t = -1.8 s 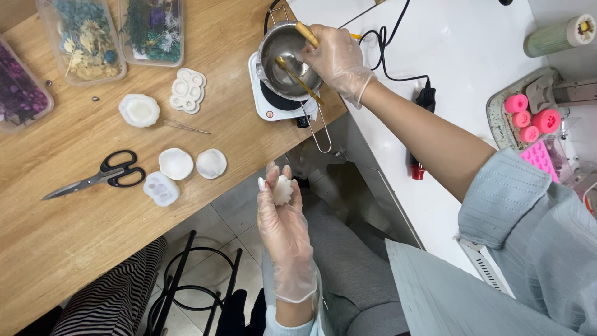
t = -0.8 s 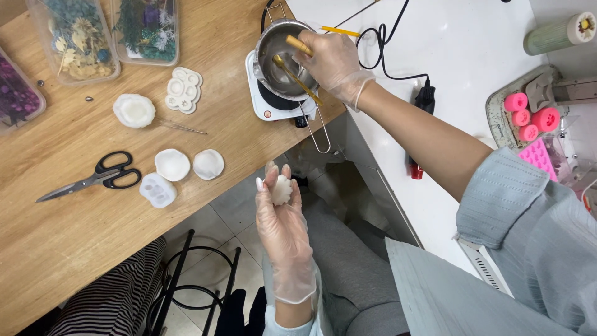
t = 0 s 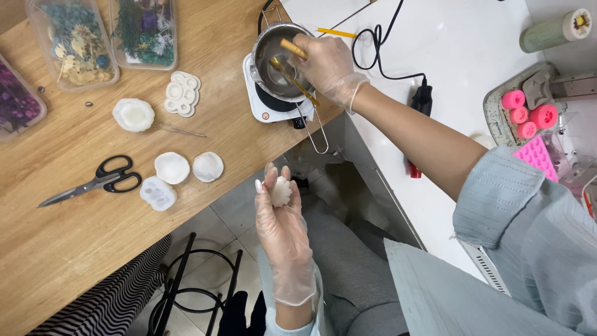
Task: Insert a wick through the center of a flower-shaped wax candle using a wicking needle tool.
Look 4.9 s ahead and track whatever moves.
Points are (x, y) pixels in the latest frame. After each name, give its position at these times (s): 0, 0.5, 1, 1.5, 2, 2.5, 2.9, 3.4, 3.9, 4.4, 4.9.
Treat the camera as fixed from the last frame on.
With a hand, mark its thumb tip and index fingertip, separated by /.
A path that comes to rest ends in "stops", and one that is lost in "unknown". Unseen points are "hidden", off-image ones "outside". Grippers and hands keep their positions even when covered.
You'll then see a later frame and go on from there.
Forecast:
white flower-shaped wax candle: (280, 192) (281, 191) (282, 191) (293, 193) (435, 268) outside outside outside outside outside outside
wooden-handled wicking needle: (295, 49) (303, 41) (337, 22) (371, 56) (557, 224) outside outside outside outside outside outside
short white wick: hidden hidden (314, 41) (323, 54) (450, 168) outside outside outside outside outside outside
left hand: (256, 190)/(275, 174) (257, 190)/(275, 173) (257, 189)/(275, 172) (272, 188)/(286, 173) (404, 201)/(405, 186) outside outside outside outside outside outside
right hand: (291, 60)/(297, 58) (297, 48)/(302, 39) (312, 43)/(324, 40) (344, 52)/(335, 59) (491, 182)/(515, 214) outside outside outside outside outside outside

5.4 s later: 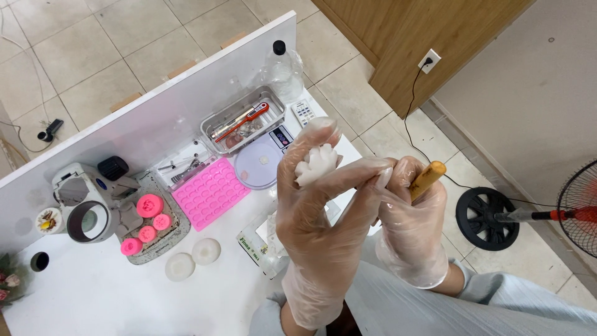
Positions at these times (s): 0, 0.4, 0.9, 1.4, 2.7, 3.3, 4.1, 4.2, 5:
white flower-shaped wax candle: (316, 164) (302, 162) (244, 218) (244, 235) (262, 220) (263, 226) hidden hidden hidden
wooden-handled wicking needle: (425, 181) (413, 167) (373, 143) (354, 149) (336, 157) (324, 170) (309, 187) (304, 188) (300, 190)
short white wick: (360, 168) (353, 168) (326, 139) (315, 149) (298, 157) (286, 175) (285, 207) (284, 208) (281, 212)
left hand: (381, 183)/(371, 167) (356, 176)/(348, 167) (268, 220)/(222, 188) (260, 237)/(237, 217) (275, 224)/(249, 210) (276, 227)/(248, 215) (234, 215)/(265, 191) (239, 214)/(273, 192) (264, 209)/(273, 199)
right hand: (376, 179)/(403, 193) (359, 169)/(392, 181) (330, 148)/(359, 153) (317, 155)/(343, 160) (302, 165)/(327, 168) (292, 182)/(317, 183) (295, 217)/(300, 209) (294, 215)/(284, 209) (289, 216)/(286, 212)

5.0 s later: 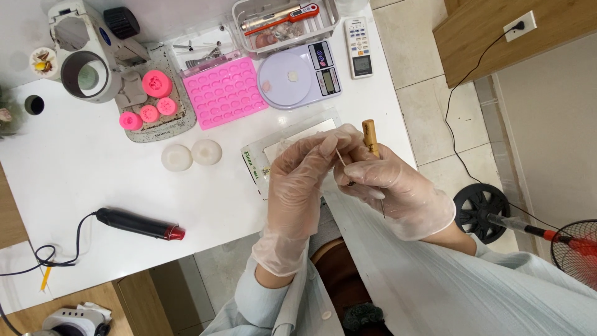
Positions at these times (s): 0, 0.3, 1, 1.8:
wooden-handled wicking needle: (371, 141) (366, 142) (379, 174) (363, 177)
short white wick: (340, 158) (338, 161) (333, 145) (328, 149)
left hand: (325, 149)/(337, 140) (327, 151)/(336, 146) (334, 151)/(331, 133) (323, 149)/(322, 147)
right hand: (351, 167)/(342, 159) (346, 169)/(341, 164) (339, 157)/(367, 173) (329, 163)/(357, 178)

